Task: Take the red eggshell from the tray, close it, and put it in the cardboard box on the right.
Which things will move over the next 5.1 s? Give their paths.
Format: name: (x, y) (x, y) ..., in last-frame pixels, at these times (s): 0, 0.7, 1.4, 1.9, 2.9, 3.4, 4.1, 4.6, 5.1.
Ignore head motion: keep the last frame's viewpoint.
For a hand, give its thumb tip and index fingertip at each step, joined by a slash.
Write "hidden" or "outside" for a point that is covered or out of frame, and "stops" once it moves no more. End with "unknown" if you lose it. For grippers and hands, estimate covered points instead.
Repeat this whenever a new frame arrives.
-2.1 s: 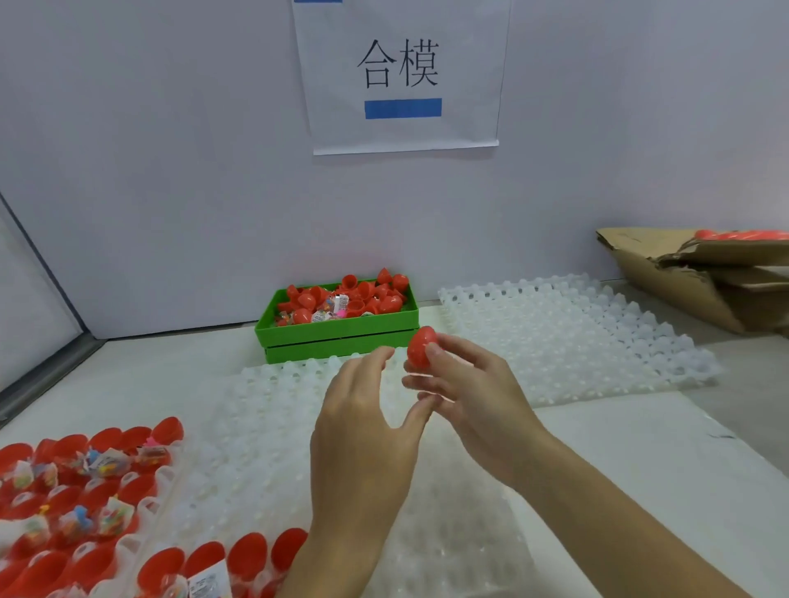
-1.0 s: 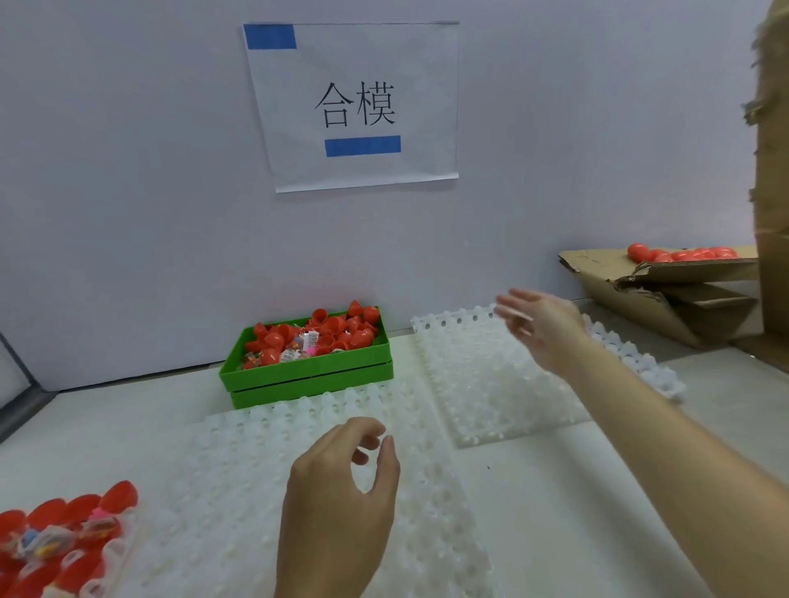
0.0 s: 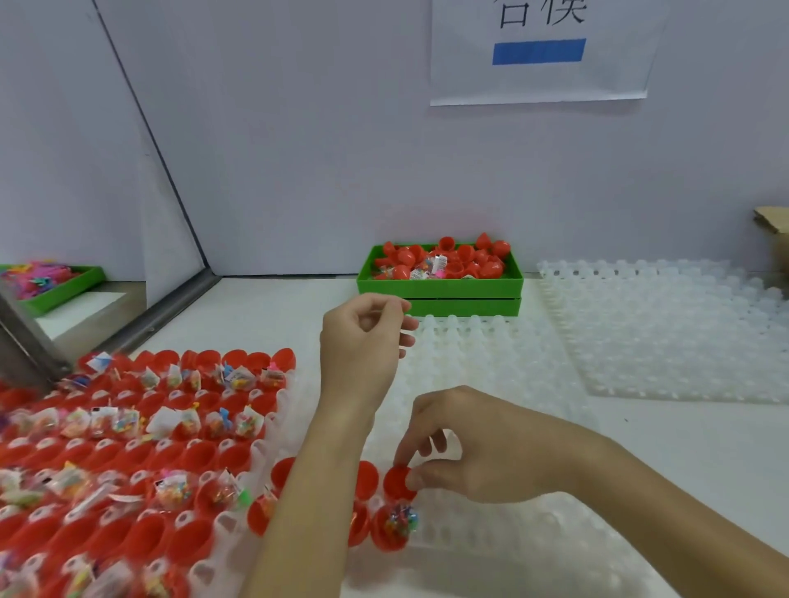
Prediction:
red hinged eggshell with toy: (396, 508) (517, 379) (551, 358) (556, 354) (568, 343) (568, 341) (567, 338) (569, 337) (522, 356)
left hand: (390, 303)/(410, 306) (505, 329)/(496, 347) (546, 380)/(543, 351) (551, 378)/(539, 355) (556, 379)/(527, 342) (529, 347)/(530, 344) (544, 355)/(533, 327) (537, 373)/(546, 363) (514, 358)/(508, 354)
right hand: (395, 475)/(386, 464) (522, 363)/(544, 383) (555, 340)/(556, 336) (569, 356)/(553, 324) (585, 339)/(572, 317) (586, 337)/(570, 310) (586, 338)/(569, 312) (590, 340)/(573, 317) (565, 359)/(543, 327)

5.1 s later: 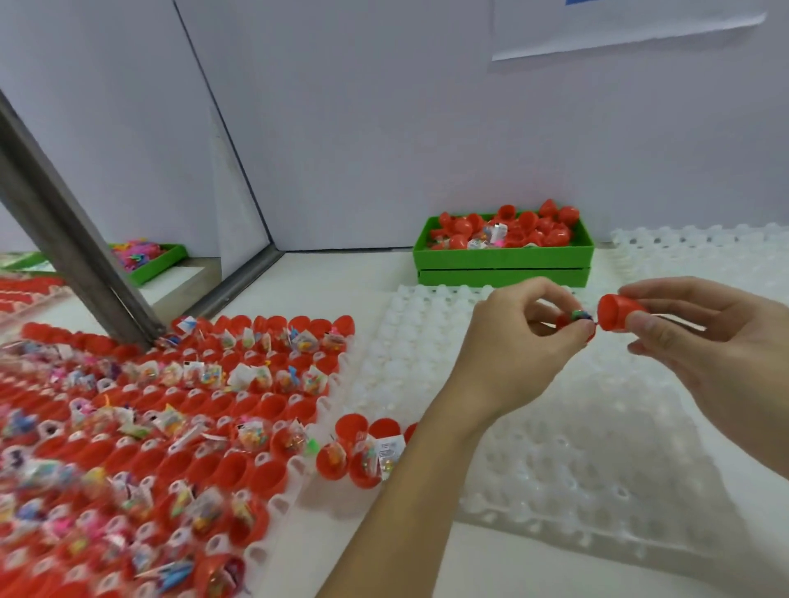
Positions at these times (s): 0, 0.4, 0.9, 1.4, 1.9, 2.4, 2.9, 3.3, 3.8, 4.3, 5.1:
red hinged eggshell with toy: (597, 317) (508, 275) (377, 273) (368, 282) (372, 278) (382, 280) (384, 285) (379, 287) (381, 285) (386, 286) (586, 296)
toy packet with white label: (390, 456) (390, 456) (390, 456) (395, 459) (400, 464) (396, 460) (402, 466) (415, 463) (421, 465) (405, 453) (405, 447)
left hand: (584, 325)/(578, 320) (503, 281)/(499, 278) (372, 266)/(366, 263) (360, 273)/(355, 273) (367, 269)/(362, 265) (376, 271)/(370, 268) (379, 274)/(373, 271) (374, 276)/(369, 274) (376, 274)/(371, 270) (384, 275)/(378, 273) (555, 313)/(559, 275)
right hand: (649, 321)/(621, 289) (613, 318)/(603, 306) (416, 457)/(410, 437) (386, 485)/(397, 468) (403, 473)/(399, 479) (401, 483)/(404, 464) (396, 438)/(392, 451) (431, 421)/(404, 453) (434, 424)/(410, 456) (413, 422)/(393, 433) (584, 306)/(584, 277)

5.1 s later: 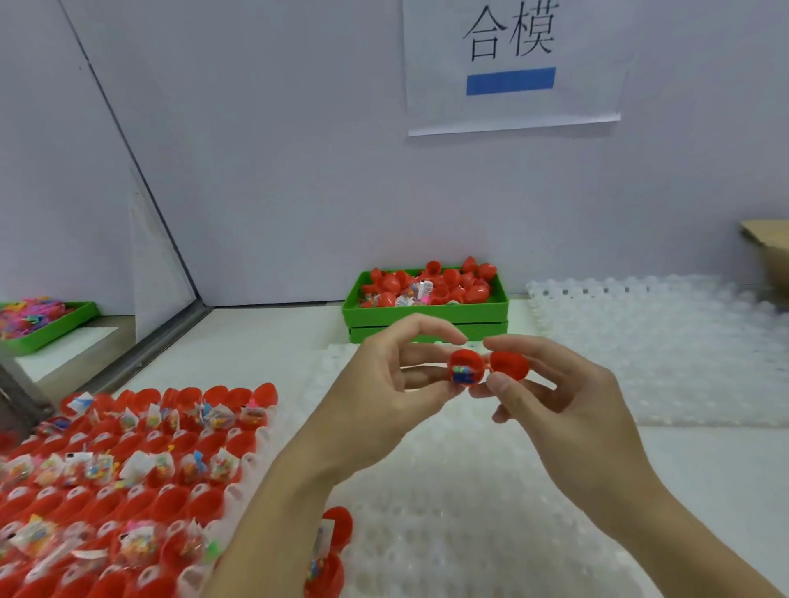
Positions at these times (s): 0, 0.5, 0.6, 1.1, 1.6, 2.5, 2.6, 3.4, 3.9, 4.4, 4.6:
red hinged eggshell with toy: (487, 366) (418, 370) (398, 363) (370, 368) (408, 370) (472, 400) (470, 398) (463, 381) (452, 389) (451, 385) (453, 379)
small white paper slip: (423, 290) (423, 290) (423, 290) (421, 288) (441, 249) (456, 385) (455, 391) (450, 378) hidden hidden hidden
left hand: (461, 384)/(462, 346) (413, 369)/(409, 369) (395, 361)/(391, 363) (368, 364)/(363, 364) (402, 364)/(398, 364) (483, 421)/(457, 370) (477, 420)/(452, 371) (469, 400)/(449, 360) (459, 404)/(444, 398) (461, 404)/(450, 373) (451, 388)/(450, 372)
right hand: (487, 375)/(484, 348) (458, 356)/(450, 337) (455, 320)/(442, 312) (428, 283)/(420, 279) (450, 246)/(447, 242) (469, 371)/(457, 382) (477, 376)/(458, 388) (481, 351)/(446, 325) (475, 386)/(464, 376) (459, 390)/(454, 371) (459, 386)/(456, 365)

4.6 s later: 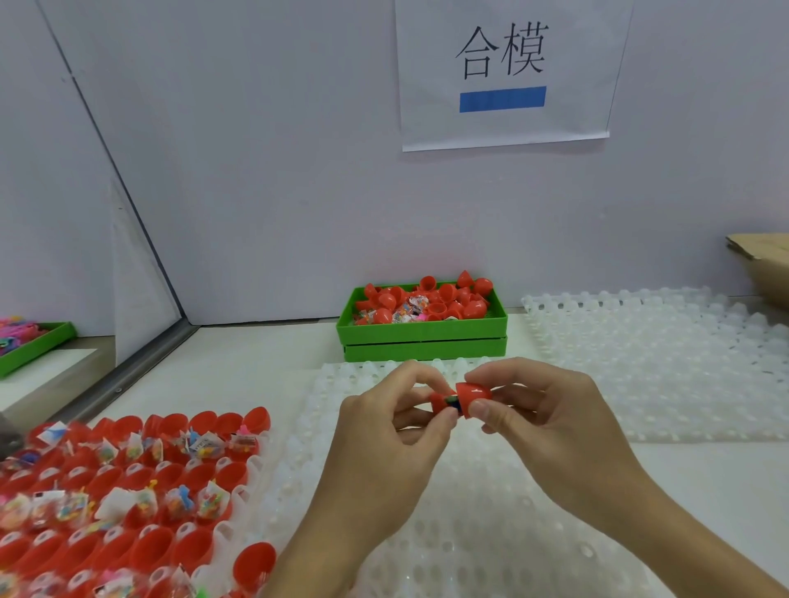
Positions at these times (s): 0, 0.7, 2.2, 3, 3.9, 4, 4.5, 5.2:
red hinged eggshell with toy: (460, 401) (464, 399) (464, 387) (494, 402) (498, 414) (499, 413) (499, 415) (494, 426)
left hand: (458, 410)/(458, 394) (450, 405)/(472, 379) (461, 411)/(462, 370) (502, 431)/(499, 379) (497, 443)/(499, 392) (499, 444)/(501, 390) (509, 440)/(502, 388) (469, 429)/(502, 381)
right hand: (466, 407)/(463, 386) (458, 411)/(460, 383) (473, 398)/(471, 363) (501, 427)/(509, 377) (503, 434)/(505, 392) (506, 432)/(508, 390) (506, 430)/(501, 390) (522, 435)/(498, 406)

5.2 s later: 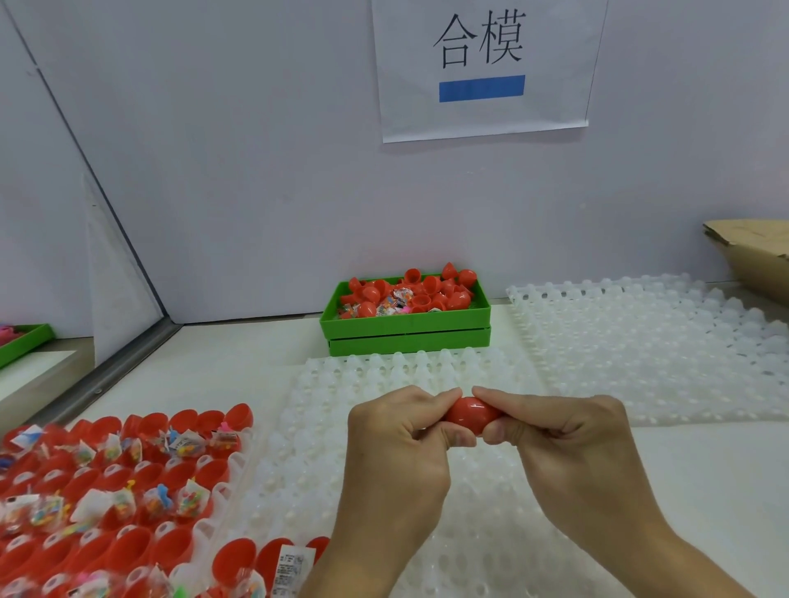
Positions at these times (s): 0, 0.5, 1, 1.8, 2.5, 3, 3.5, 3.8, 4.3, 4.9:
red hinged eggshell with toy: (472, 414) (480, 405) (484, 393) (482, 400) (476, 410) (484, 414) (487, 410) (488, 405) stops
left hand: (449, 418)/(479, 369) (493, 426)/(493, 402) (492, 420)/(492, 374) (478, 420)/(480, 368) (462, 417)/(478, 387) (486, 431)/(496, 398) (488, 425)/(493, 391) (484, 426)/(487, 385) (485, 429)/(486, 386) (524, 425)/(496, 359)
right hand: (501, 422)/(474, 394) (508, 401)/(480, 378) (515, 400)/(493, 375) (508, 401)/(488, 380) (487, 413)/(474, 400) (502, 418)/(469, 393) (524, 397)/(457, 412) (519, 385)/(454, 411) (519, 391)/(458, 417) (492, 395)/(455, 382)

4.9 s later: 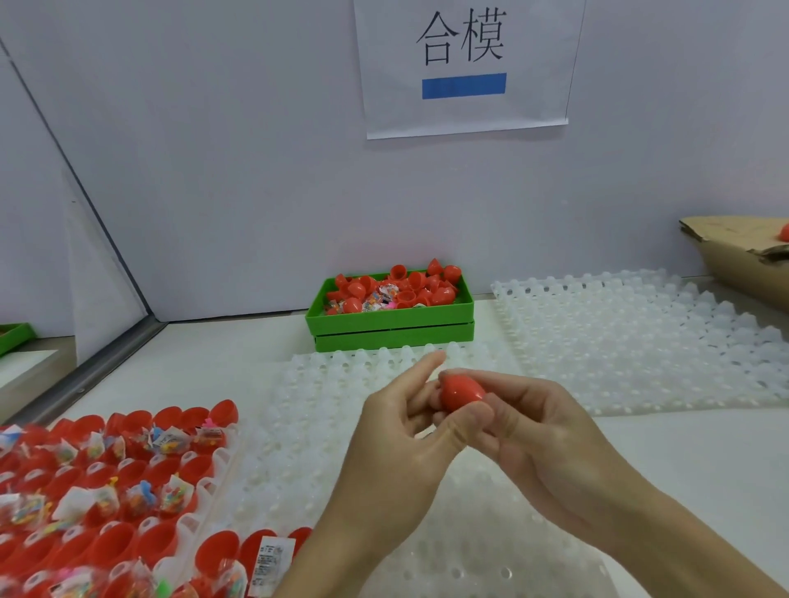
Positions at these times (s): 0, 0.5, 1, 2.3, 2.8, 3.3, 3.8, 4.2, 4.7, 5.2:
red hinged eggshell with toy: (461, 393) (463, 395) (468, 386) (420, 371) (453, 392) (598, 306) (735, 191) outside outside hidden
left hand: (497, 414)/(474, 352) (479, 400)/(462, 359) (480, 403)/(466, 350) (416, 364)/(452, 375) (481, 406)/(453, 359) (542, 364)/(503, 308) (526, 371)/(515, 359) (506, 361)/(507, 358) (477, 374)/(494, 386) (410, 354)/(416, 369)
right hand: (467, 386)/(433, 375) (463, 403)/(439, 375) (496, 372)/(440, 390) (490, 364)/(445, 412) (453, 398)/(450, 378) (534, 329)/(523, 323) (693, 206)/(698, 203) (681, 259)/(667, 249) (507, 377)/(481, 361) (481, 391)/(457, 376)

